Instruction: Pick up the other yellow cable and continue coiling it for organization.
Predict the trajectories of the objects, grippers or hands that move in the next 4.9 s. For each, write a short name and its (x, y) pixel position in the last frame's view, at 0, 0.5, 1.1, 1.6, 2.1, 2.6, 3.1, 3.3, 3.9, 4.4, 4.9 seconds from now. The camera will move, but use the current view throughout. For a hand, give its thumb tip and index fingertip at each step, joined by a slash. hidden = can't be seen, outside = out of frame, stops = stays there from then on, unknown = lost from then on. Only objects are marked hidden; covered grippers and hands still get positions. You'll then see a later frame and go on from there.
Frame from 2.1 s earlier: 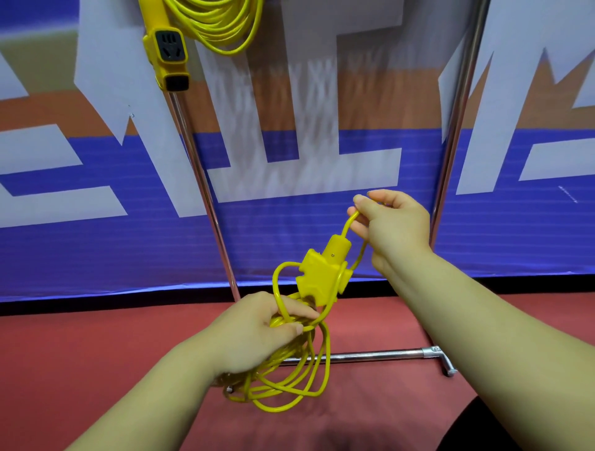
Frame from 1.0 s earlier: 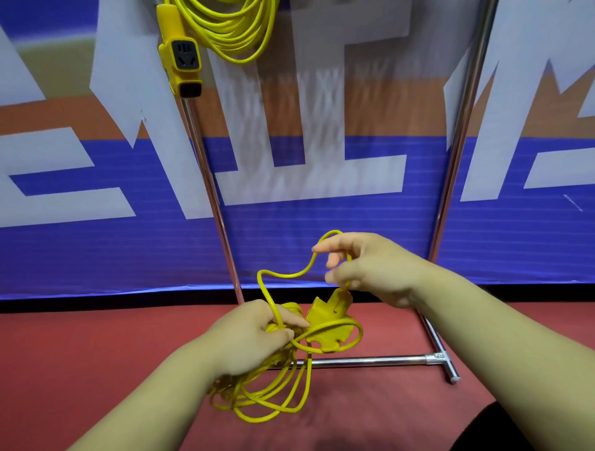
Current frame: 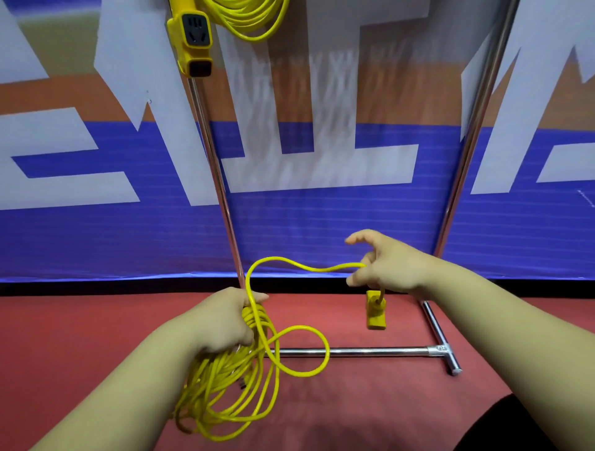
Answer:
yellow extension cable: (237, 367) (238, 313) (234, 282) (182, 288) (223, 332) (249, 327) (217, 301) (230, 302) (221, 294) (202, 291) (186, 327)
left hand: (248, 342)/(270, 298) (232, 272)/(215, 236) (204, 241)/(185, 211) (133, 245)/(121, 227) (220, 271)/(224, 254) (267, 276)/(274, 269) (201, 241)/(205, 234) (202, 241)/(211, 236) (176, 239)/(190, 238) (135, 238)/(149, 237) (166, 271)/(156, 242)
right hand: (348, 284)/(345, 248) (329, 322)/(329, 298) (274, 342)/(296, 315) (290, 331)/(315, 330) (293, 269)/(290, 263) (290, 272)/(303, 262) (325, 298)/(325, 283) (302, 314)/(314, 290) (271, 328)/(283, 319) (264, 326)/(256, 297) (299, 282)/(311, 279)

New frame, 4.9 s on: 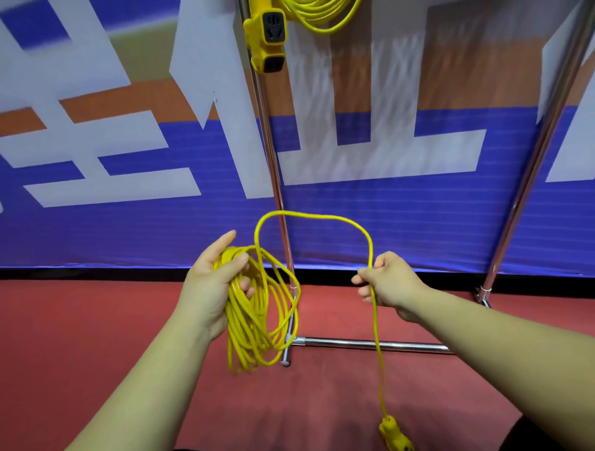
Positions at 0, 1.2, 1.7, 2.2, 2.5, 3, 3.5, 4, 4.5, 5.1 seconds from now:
yellow extension cable: (260, 307) (294, 297) (334, 300) (347, 298) (328, 280) (307, 278) (343, 325) (402, 289) (415, 251) (409, 255)
left hand: (246, 255)/(235, 228) (282, 248)/(282, 232) (349, 283)/(330, 235) (367, 280)/(337, 226) (331, 255)/(307, 205) (296, 249)/(305, 220) (329, 276)/(351, 246) (363, 253)/(367, 183) (416, 266)/(330, 187) (359, 245)/(360, 208)
right hand: (362, 271)/(375, 267) (387, 272)/(379, 266) (366, 256)/(366, 249) (357, 244)/(358, 237) (393, 248)/(403, 243) (361, 311)/(384, 249) (351, 303)/(356, 198) (406, 237)/(399, 164) (430, 187)/(422, 135) (430, 207)/(420, 155)

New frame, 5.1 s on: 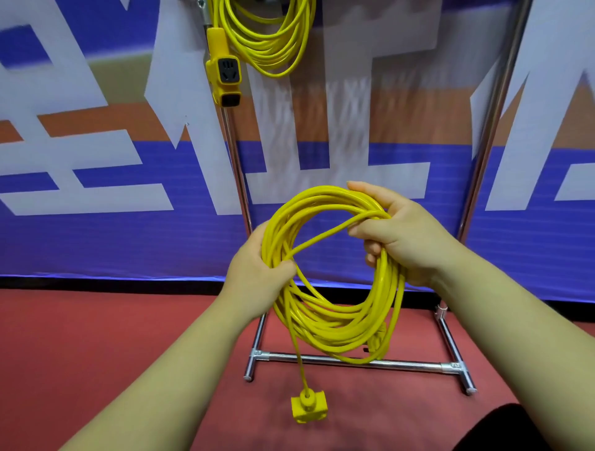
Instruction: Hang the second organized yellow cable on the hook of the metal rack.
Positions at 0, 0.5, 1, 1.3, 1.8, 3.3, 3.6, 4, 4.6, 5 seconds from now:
yellow extension cable: (332, 274) (323, 273) (306, 294) (307, 296) (317, 299) (360, 240) (387, 177) outside outside outside
left hand: (291, 264)/(292, 231) (283, 240)/(271, 186) (290, 240)/(306, 204) (288, 241)/(287, 197) (293, 249)/(286, 216) (296, 223)/(335, 199) (318, 137)/(373, 94) outside outside outside
right hand: (349, 233)/(342, 187) (353, 251)/(344, 199) (337, 274)/(327, 196) (331, 250)/(322, 185) (331, 239)/(321, 239) (413, 210)/(402, 205) (458, 156)/(446, 145) outside outside outside

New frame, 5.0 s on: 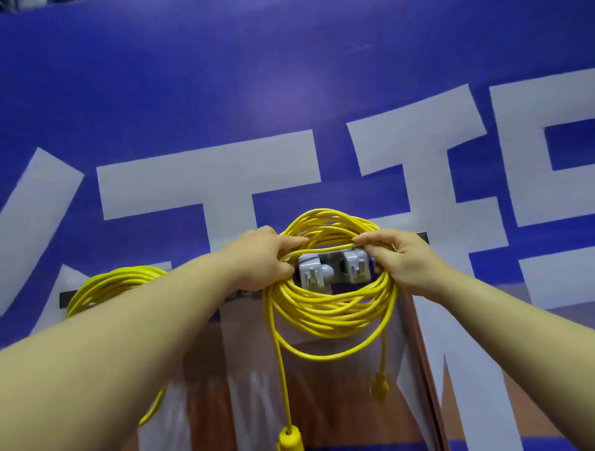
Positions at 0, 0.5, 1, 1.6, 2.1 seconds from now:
yellow extension cable: (332, 284) (333, 290) (341, 308) (341, 311) (334, 317)
left hand: (294, 263)/(311, 233) (304, 263)/(320, 211) (312, 284)/(328, 232) (307, 270)/(323, 232) (302, 280)/(317, 245)
right hand: (367, 242)/(353, 239) (383, 256)/(369, 241) (385, 272)/(389, 240) (367, 251)/(356, 233) (374, 289)/(365, 247)

